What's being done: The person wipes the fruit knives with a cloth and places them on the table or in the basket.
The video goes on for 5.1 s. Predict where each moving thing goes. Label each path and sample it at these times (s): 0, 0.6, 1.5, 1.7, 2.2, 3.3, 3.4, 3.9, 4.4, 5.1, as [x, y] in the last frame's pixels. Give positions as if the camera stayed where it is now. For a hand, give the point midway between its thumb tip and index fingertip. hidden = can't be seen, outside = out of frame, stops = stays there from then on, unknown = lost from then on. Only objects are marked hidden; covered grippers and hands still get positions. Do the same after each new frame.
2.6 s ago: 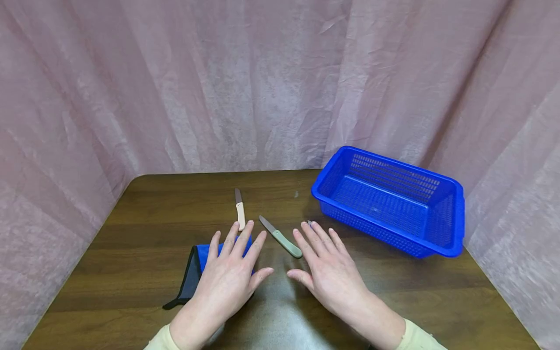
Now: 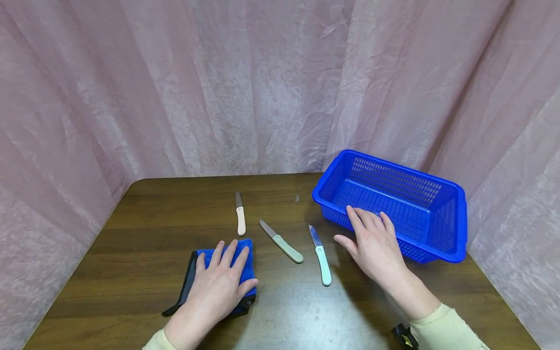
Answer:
blue plastic basket: [389, 205] [389, 201] [385, 194] [384, 193] [379, 187] stops
blue and grey cloth: [215, 278] [215, 278] [215, 278] [215, 278] [215, 278] [228, 283] stops
right hand: [339, 221] [343, 216] [347, 214] [349, 215] [352, 214] [350, 213] [347, 216] [332, 231] [319, 247] [324, 258]

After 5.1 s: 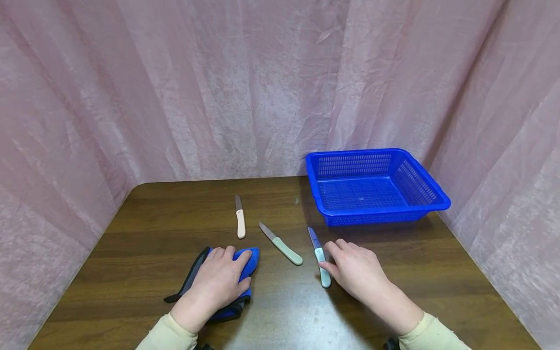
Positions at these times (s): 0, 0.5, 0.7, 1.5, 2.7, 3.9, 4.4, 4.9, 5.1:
blue and grey cloth: [219, 283] [218, 284] [218, 284] [221, 272] [238, 251] [245, 237] stops
fruit knife with light mint-blue handle: [319, 256] [320, 255] [320, 256] [320, 256] [318, 246] [300, 222] [298, 224] stops
left hand: [246, 266] [244, 265] [244, 264] [248, 252] [262, 232] [271, 219] [278, 221] [280, 223] [281, 224]
right hand: [322, 260] [320, 261] [319, 262] [318, 264] [323, 253] [305, 232] stops

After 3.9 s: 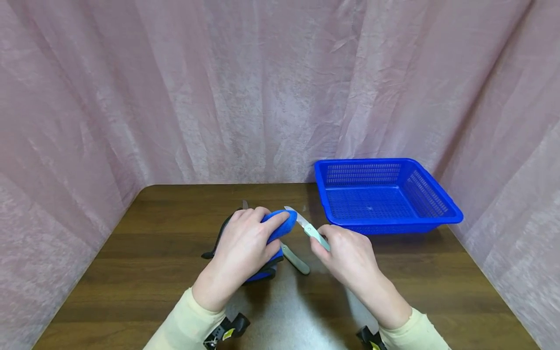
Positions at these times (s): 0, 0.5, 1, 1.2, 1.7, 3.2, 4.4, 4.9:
blue and grey cloth: [254, 243] [258, 244] [257, 244] [257, 244] [257, 246] [238, 241] [256, 252] [250, 248]
left hand: [280, 226] [287, 228] [290, 231] [291, 231] [289, 233] [267, 221] [290, 237] [282, 232]

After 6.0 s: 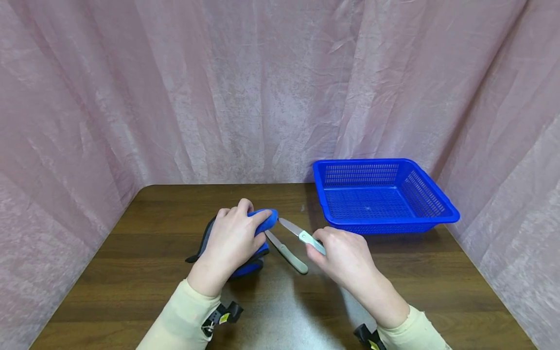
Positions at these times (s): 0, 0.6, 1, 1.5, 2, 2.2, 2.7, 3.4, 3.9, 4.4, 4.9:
blue and grey cloth: [236, 242] [239, 241] [240, 241] [242, 240] [251, 248] [254, 250] [256, 252] [247, 247] [240, 245] [235, 243] [249, 248]
left hand: [265, 222] [267, 218] [267, 218] [270, 220] [283, 229] [286, 233] [288, 236] [278, 229] [269, 224] [262, 220] [280, 229]

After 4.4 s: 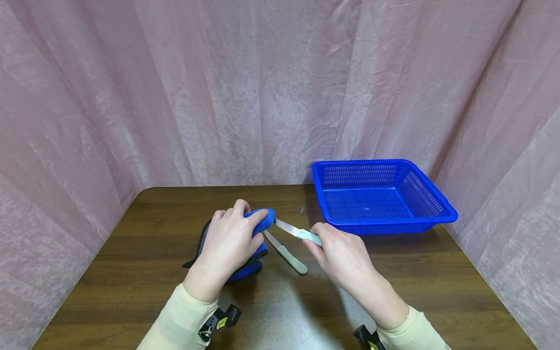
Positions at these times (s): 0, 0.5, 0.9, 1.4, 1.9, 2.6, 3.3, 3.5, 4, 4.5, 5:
blue and grey cloth: [235, 244] [249, 249] [253, 253] [252, 254] [249, 252] [244, 250] [239, 246] stops
fruit knife with light mint-blue handle: [302, 233] [302, 233] [304, 235] [304, 234] [303, 233] [304, 234] [304, 234] [304, 234] [307, 232] [316, 231] [333, 222]
left hand: [261, 221] [279, 230] [287, 236] [285, 236] [282, 234] [275, 229] [268, 226] [266, 224] stops
right hand: [306, 240] [307, 240] [307, 240] [307, 240] [308, 240] [308, 239] [307, 240] [307, 240] [310, 238] [319, 237] [335, 226]

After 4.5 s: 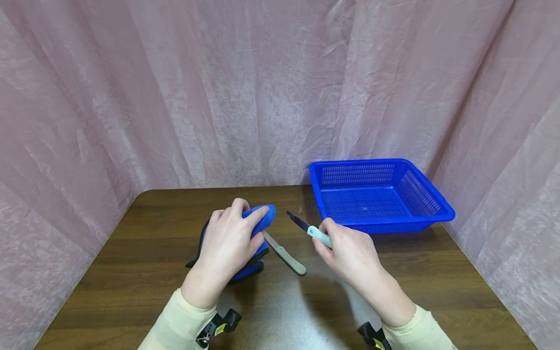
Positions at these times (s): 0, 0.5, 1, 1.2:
fruit knife with light mint-blue handle: [313, 231] [330, 223] [344, 210] [348, 206]
right hand: [316, 237] [332, 226] [345, 217] [350, 214]

